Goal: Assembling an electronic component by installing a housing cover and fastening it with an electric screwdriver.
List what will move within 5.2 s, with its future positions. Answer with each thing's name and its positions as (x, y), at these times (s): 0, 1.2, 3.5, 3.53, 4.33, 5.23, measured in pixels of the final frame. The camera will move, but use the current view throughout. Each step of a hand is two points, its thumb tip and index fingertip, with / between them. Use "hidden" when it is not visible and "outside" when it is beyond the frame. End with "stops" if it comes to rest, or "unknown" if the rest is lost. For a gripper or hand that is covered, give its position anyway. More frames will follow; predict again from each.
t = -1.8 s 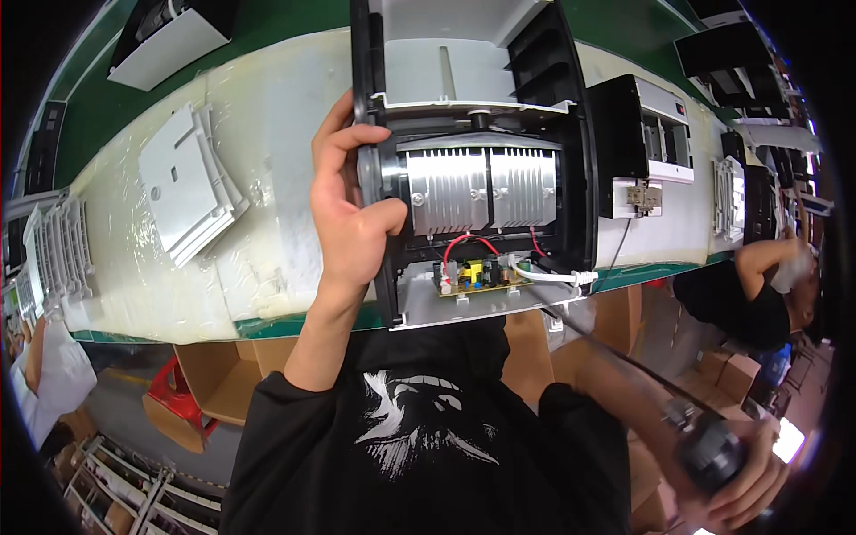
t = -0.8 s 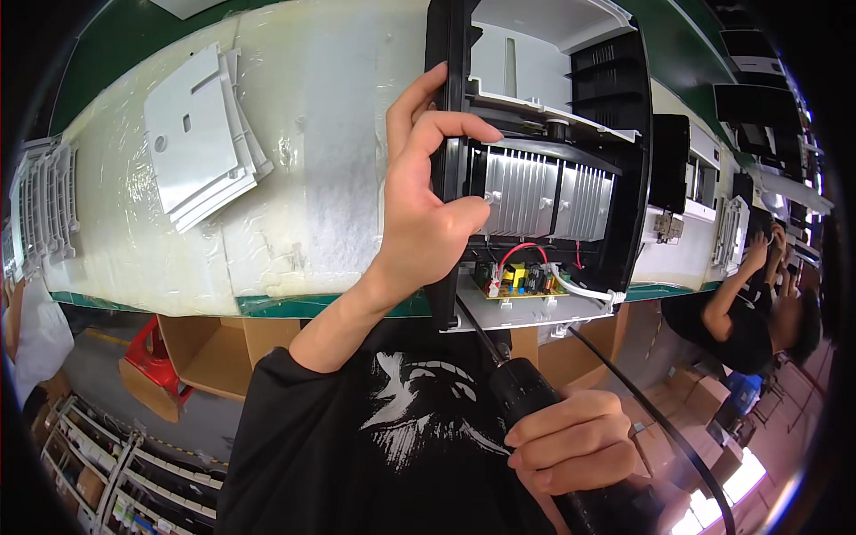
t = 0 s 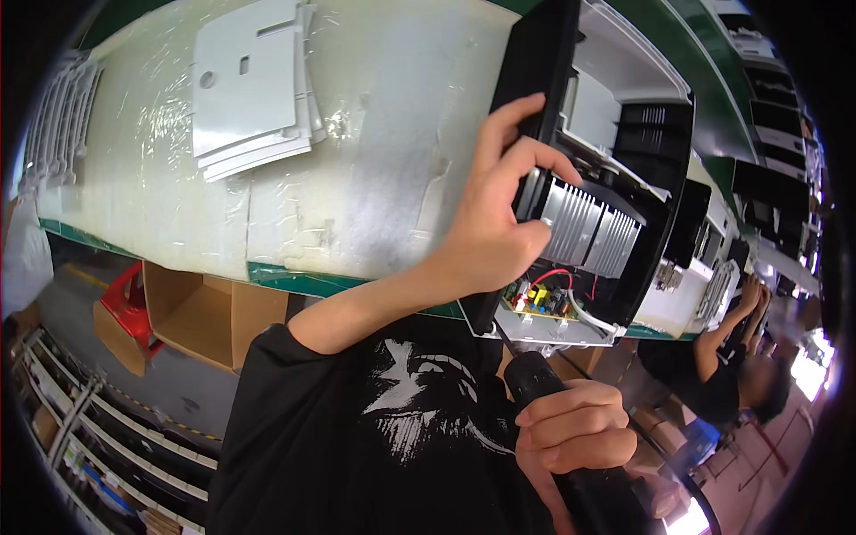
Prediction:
black and white appliance housing: (586, 181) (602, 192) (591, 179) (591, 179) (587, 173) (578, 175)
black electric screwdriver: (568, 441) (699, 479) (807, 243) (805, 241) (767, 230) (756, 228)
left hand: (528, 218)/(564, 183) (513, 209)/(544, 165) (500, 222)/(524, 179) (500, 222)/(525, 180) (498, 226)/(520, 185) (492, 233)/(510, 199)
right hand: (515, 458)/(536, 453) outside/(711, 502) unknown

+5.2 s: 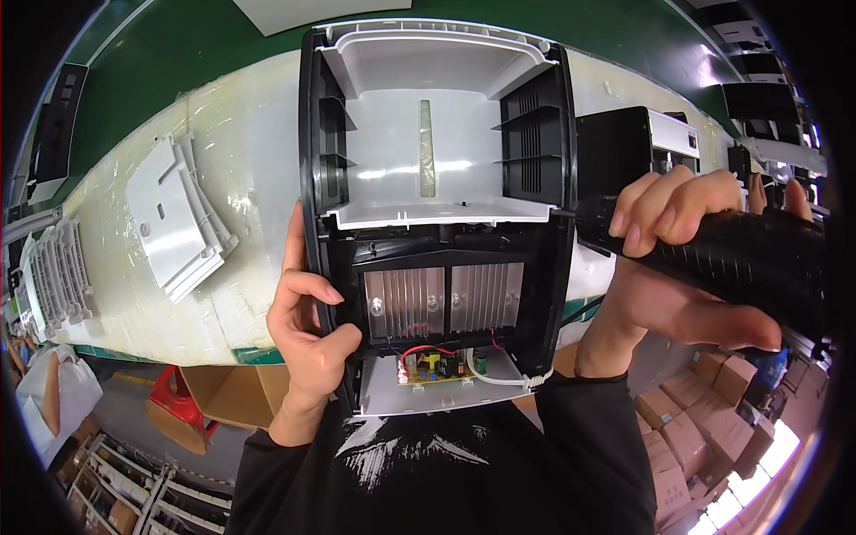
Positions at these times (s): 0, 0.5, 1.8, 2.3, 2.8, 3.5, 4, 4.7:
black and white appliance housing: (439, 230) (434, 230) (433, 227) (443, 238) (448, 235) (457, 240) (455, 178) (445, 186)
black electric screwdriver: (716, 254) (720, 236) (781, 306) (792, 308) (812, 323) hidden hidden hidden
left hand: (345, 320)/(329, 301) (344, 319)/(327, 302) (326, 319)/(305, 296) (340, 319)/(322, 301) (362, 296)/(346, 269) (356, 301)/(343, 273) (344, 318)/(321, 277) (337, 318)/(308, 286)
right hand: (757, 373)/(742, 160) (764, 393)/(791, 163) (811, 350)/(789, 282) (823, 322)/(812, 272) unknown

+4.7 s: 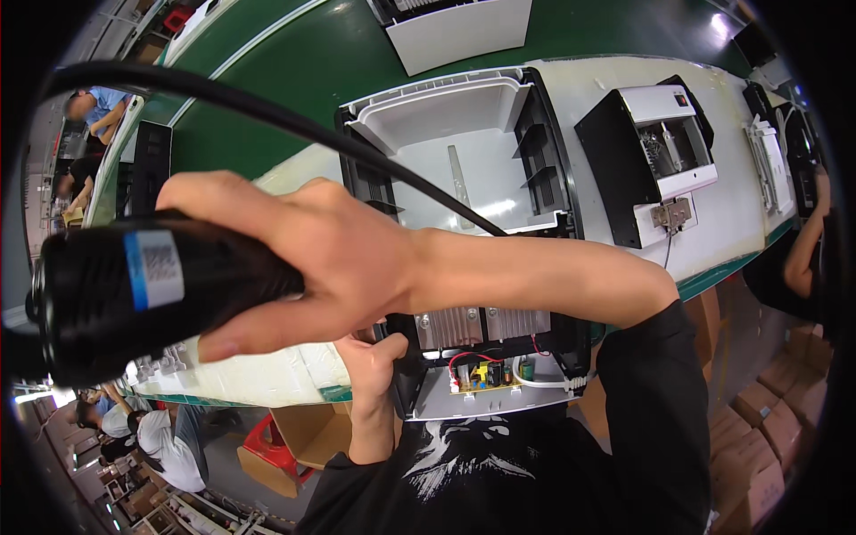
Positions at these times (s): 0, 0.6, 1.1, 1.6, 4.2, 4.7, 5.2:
black and white appliance housing: (465, 221) (466, 223) (472, 263) (555, 278) (558, 278) (553, 277) (550, 281)
black electric screwdriver: (167, 288) (167, 280) (118, 203) hidden (747, 439) (717, 444) (717, 446)
left hand: (399, 342)/(370, 317) (395, 341)/(358, 330) (397, 325)/(363, 314) (438, 276)/(433, 244) (502, 271)/(520, 271) (492, 277)/(508, 281) (491, 278)/(508, 280)
right hand: (219, 370)/(182, 206) (223, 364)/(194, 219) (161, 325)/(143, 150) unknown

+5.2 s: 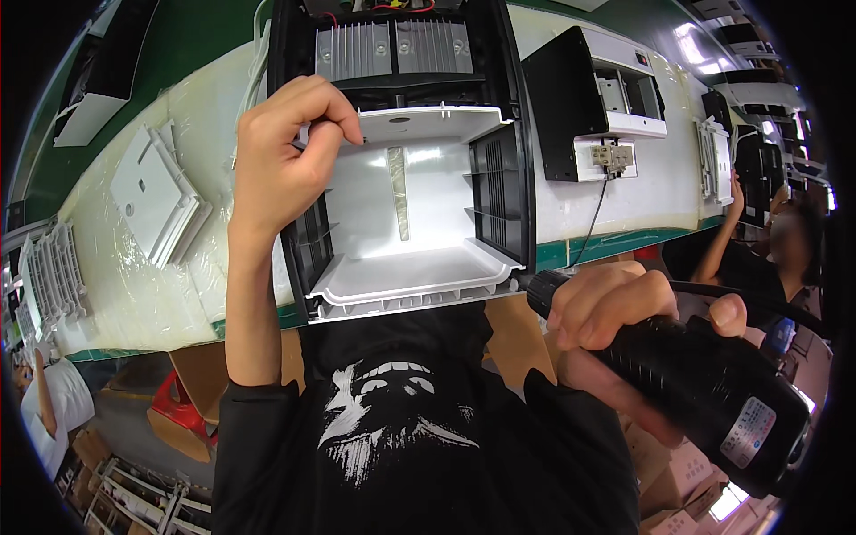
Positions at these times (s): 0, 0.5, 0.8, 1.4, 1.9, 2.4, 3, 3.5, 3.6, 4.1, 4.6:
black electric screwdriver: (675, 374) (680, 374) (751, 417) (763, 220) (759, 125) outside (535, 524) (465, 464) (456, 461) (406, 451) (394, 433)
left hand: (322, 127)/(342, 130) (314, 128)/(330, 132) (299, 141)/(315, 147) (299, 179)/(308, 199) (309, 192)/(327, 198) (326, 193)/(338, 204) (327, 199)/(340, 211) (326, 203)/(342, 214) (326, 203)/(342, 214) (341, 202)/(348, 212) (343, 201)/(349, 214)
right hand: (658, 467)/(698, 314) (706, 450)/(686, 332) (756, 491)/(763, 437) (813, 303)/(775, 196) unknown

